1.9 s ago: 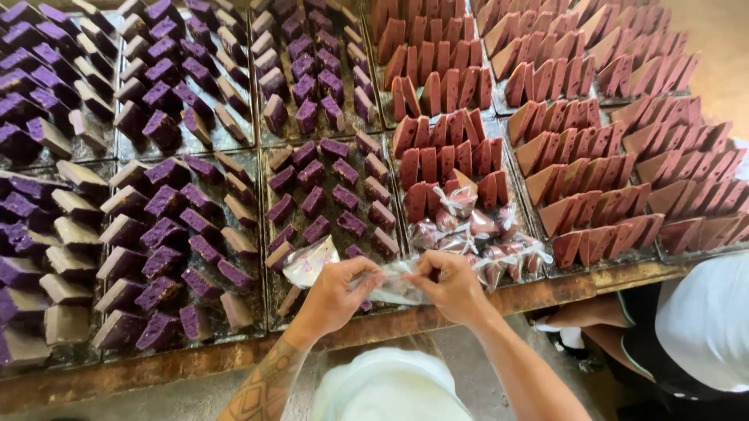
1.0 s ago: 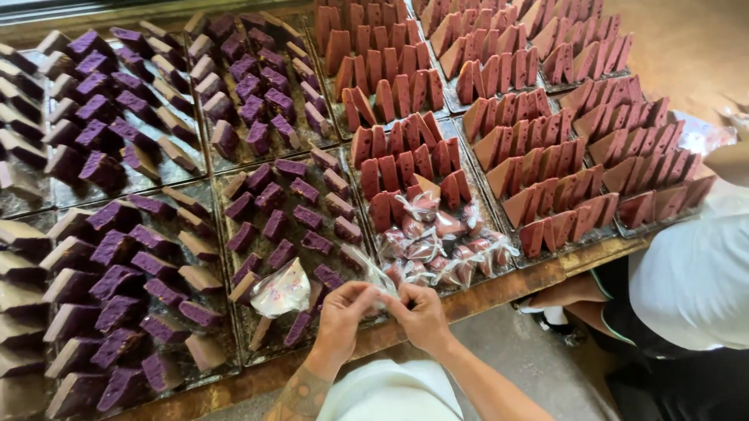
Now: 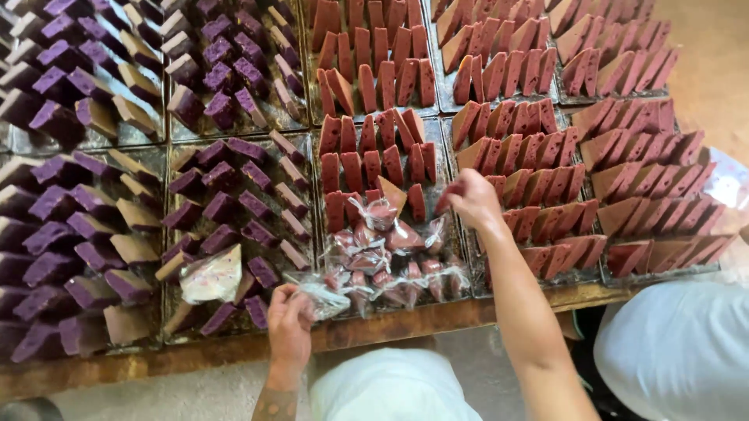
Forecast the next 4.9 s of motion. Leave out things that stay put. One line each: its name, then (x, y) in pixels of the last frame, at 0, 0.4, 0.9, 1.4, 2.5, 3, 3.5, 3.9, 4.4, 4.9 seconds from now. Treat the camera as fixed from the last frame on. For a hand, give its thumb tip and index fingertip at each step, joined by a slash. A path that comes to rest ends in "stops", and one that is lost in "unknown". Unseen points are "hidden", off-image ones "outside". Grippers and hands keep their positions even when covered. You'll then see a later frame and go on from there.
clear plastic bag: (318, 297) (379, 240) (335, 232) (311, 299) (199, 316) (253, 315) (232, 379) (300, 355) (393, 314) (465, 230)
red cake slice: (447, 198) (428, 237) (355, 269) (322, 297) (207, 306) (259, 312) (309, 313) (347, 313) (393, 313) (462, 233)
left hand: (304, 296)/(299, 291) (358, 238)/(358, 235) (344, 271)/(347, 251) (323, 325)/(327, 315) (181, 361)/(175, 357) (197, 350)/(204, 352) (236, 363)/(243, 351) (300, 347)/(300, 347) (384, 306)/(379, 308) (359, 289)/(361, 282)
right hand: (449, 198)/(454, 183) (445, 244)/(442, 237) (358, 282)/(354, 266) (314, 299)/(321, 292) (256, 341)/(246, 335) (253, 329)/(251, 336) (243, 348)/(244, 346) (305, 362)/(317, 353) (398, 338)/(406, 344) (489, 220)/(486, 209)

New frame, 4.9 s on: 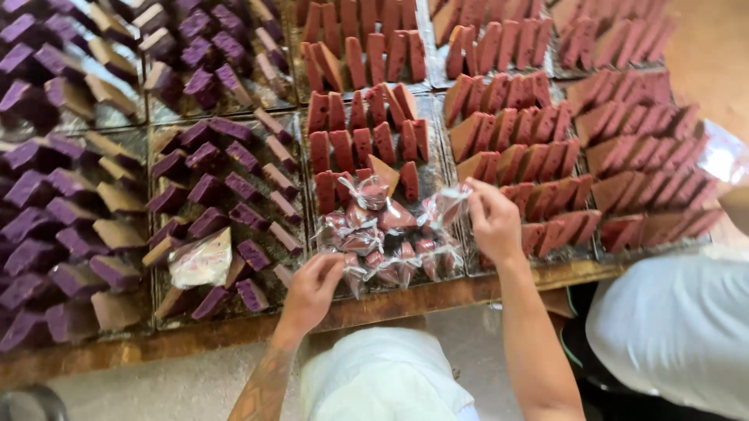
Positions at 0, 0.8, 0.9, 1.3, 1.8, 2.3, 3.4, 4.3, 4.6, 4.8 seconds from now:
clear plastic bag: (445, 207) (406, 190) stops
red cake slice: (442, 210) (406, 200) stops
printed packet of plastic bags: (200, 260) (189, 246) (180, 242) (210, 275) (247, 262) (215, 267) (229, 279) (226, 284) (227, 279) (233, 274)
left hand: (340, 267)/(344, 261) (148, 263)/(143, 256) (139, 270)/(138, 262) (157, 286)/(150, 283) (202, 304)/(175, 280) (178, 295)/(197, 267) (214, 297)/(183, 243) (209, 297)/(201, 242) (209, 285)/(202, 238) (225, 292)/(203, 239)
right hand: (469, 197)/(466, 186) (196, 288)/(178, 280) (183, 275)/(162, 267) (198, 282)/(194, 276) (243, 293)/(250, 253) (196, 300)/(190, 279) (231, 292)/(231, 294) (239, 299)/(236, 294) (231, 304)/(227, 291) (246, 300)/(239, 299)

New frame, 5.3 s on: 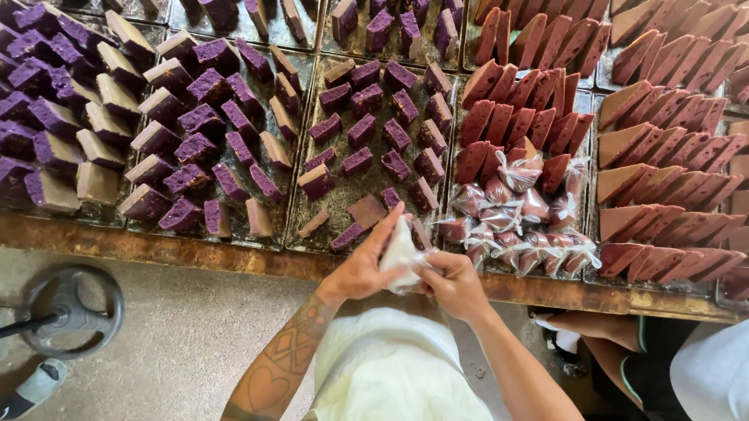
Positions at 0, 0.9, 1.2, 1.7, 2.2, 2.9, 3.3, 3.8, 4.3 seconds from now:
printed packet of plastic bags: (401, 251) (422, 218) (440, 217) (407, 151) (390, 180) stops
stack of clear plastic bags: hidden hidden hidden (508, 190) (518, 216) (504, 248) (484, 248) (436, 272) (425, 287)
left hand: (403, 269)/(400, 205) (409, 212)/(413, 171) (426, 217)/(425, 175) (403, 159)/(376, 121) (497, 221)/(470, 158) (522, 237)/(491, 219) (482, 218)/(470, 217) (421, 218)/(426, 246) (401, 206)/(409, 228)
right hand: (417, 268)/(411, 272) (440, 248)/(444, 252) (457, 247)/(456, 243) (561, 223)/(554, 223) (544, 221)/(532, 223) (509, 238)/(501, 234) (492, 231)/(486, 229) (434, 260)/(436, 255) (405, 237)/(412, 244)

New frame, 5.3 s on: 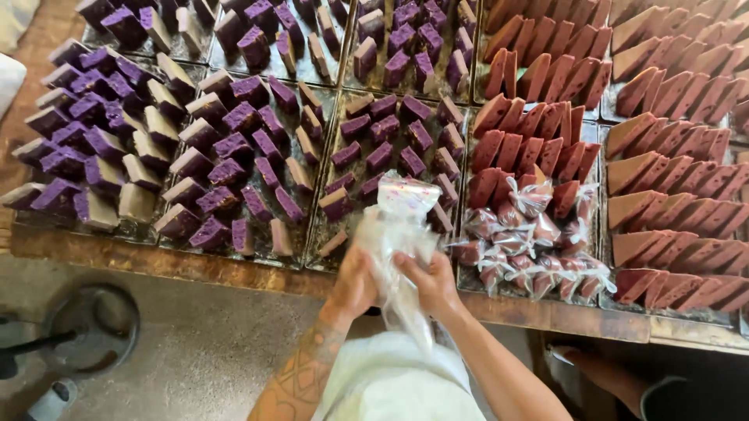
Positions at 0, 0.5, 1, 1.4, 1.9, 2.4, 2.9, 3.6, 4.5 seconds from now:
stack of clear plastic bags: (396, 267) (376, 274) (354, 283) (354, 285) (369, 301) (402, 299) (384, 294) (442, 253) (427, 284)
clear plastic bag: hidden hidden (393, 270) (395, 278) (428, 259) (443, 267) (399, 250) (461, 216) (428, 273)
red cake slice: (481, 188) (481, 188) (481, 188) (481, 188) (481, 188) (481, 188) (493, 189) (505, 258) (442, 296)
left hand: (366, 232)/(384, 227) (394, 261)/(398, 251) (377, 271)/(371, 270) (380, 274)/(375, 273) (378, 281)/(379, 272) (413, 292)/(412, 281) (377, 261)/(378, 250) (446, 232)/(444, 215) (437, 290)/(439, 270)
right hand: (396, 263)/(392, 258) (400, 255)/(402, 242) (408, 260)/(410, 259) (409, 270)/(405, 262) (426, 259)/(437, 273) (449, 258)/(453, 248) (494, 191)/(485, 176) (512, 284)/(506, 217) (427, 268)/(423, 274)

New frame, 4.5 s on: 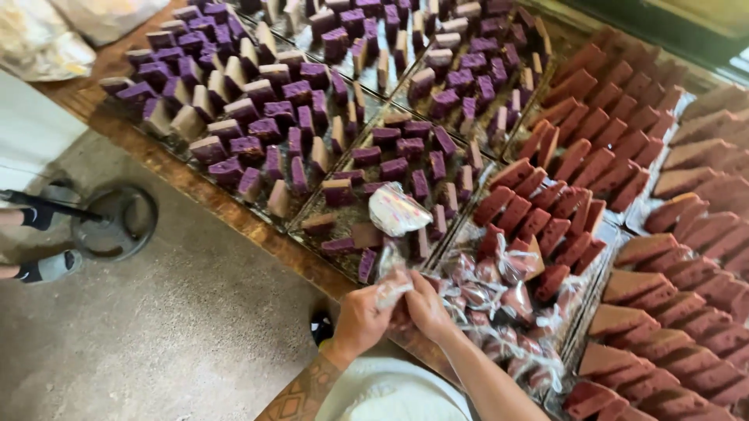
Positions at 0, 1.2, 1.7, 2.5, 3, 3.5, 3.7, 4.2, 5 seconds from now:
stack of clear plastic bags: (389, 287) (255, 242) (197, 266) (224, 243) (305, 266) (322, 267) (345, 329) (416, 322) (458, 326)
clear plastic bag: (397, 281) (274, 244) (295, 276) (294, 273) (305, 289) (373, 300) (407, 315) (480, 298) (493, 240)
red cake slice: (400, 306) hidden hidden (293, 282) (304, 296) (383, 309) (411, 313) (477, 301) (492, 242)
left hand: (395, 295)/(404, 279) (261, 234)/(275, 234) (267, 273)/(272, 258) (276, 259)/(281, 256) (314, 277)/(317, 276) (360, 299)/(377, 287) (400, 328)/(410, 327) (467, 282)/(469, 277) (497, 302)/(511, 289)
right hand: (401, 278)/(396, 284) (308, 246)/(299, 218) (328, 286)/(326, 264) (323, 276)/(330, 281) (323, 279)/(324, 272) (385, 302)/(393, 299) (400, 337)/(412, 337) (492, 348)/(496, 354) (495, 290)/(493, 290)

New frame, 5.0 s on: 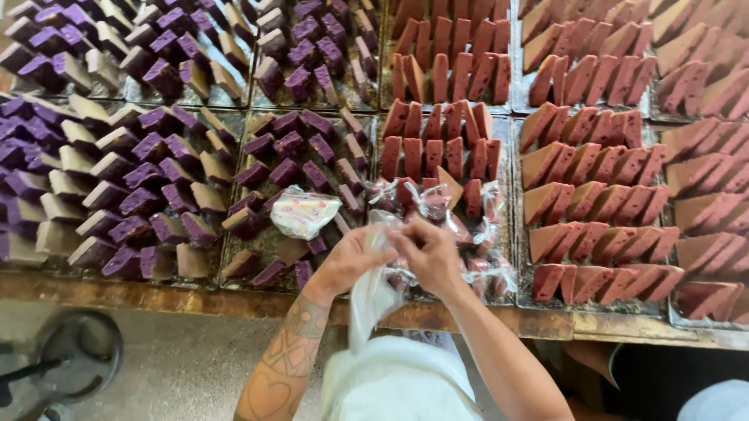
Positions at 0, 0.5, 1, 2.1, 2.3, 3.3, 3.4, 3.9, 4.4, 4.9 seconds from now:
stack of clear plastic bags: (371, 287) (301, 290) (266, 278) (281, 300) (294, 296) (346, 285) (345, 289) (358, 272) (301, 247) hidden
clear plastic bag: (384, 234) (361, 245) (340, 229) (329, 253) (333, 251) (362, 239) (360, 242) (373, 217) (377, 203) (359, 215)
red cake slice: (472, 196) (472, 196) (472, 196) (472, 196) (472, 196) (472, 196) (489, 190) (502, 210) (408, 228) (380, 230)
left hand: (390, 249)/(404, 230) (347, 260)/(359, 249) (306, 250)/(320, 241) (320, 280)/(323, 275) (324, 261)/(324, 263) (342, 238)/(344, 228) (339, 238)/(344, 227) (353, 216)/(360, 203) (390, 240)/(398, 213) (355, 257)/(364, 235)
right hand: (392, 238)/(393, 238) (389, 233)/(393, 239) (371, 231)/(369, 220) (331, 266)/(332, 275) (325, 270)/(335, 277) (439, 216)/(439, 204) (478, 193)/(472, 173) (495, 218)/(499, 193) (393, 236)/(389, 221) (348, 230)/(353, 223)

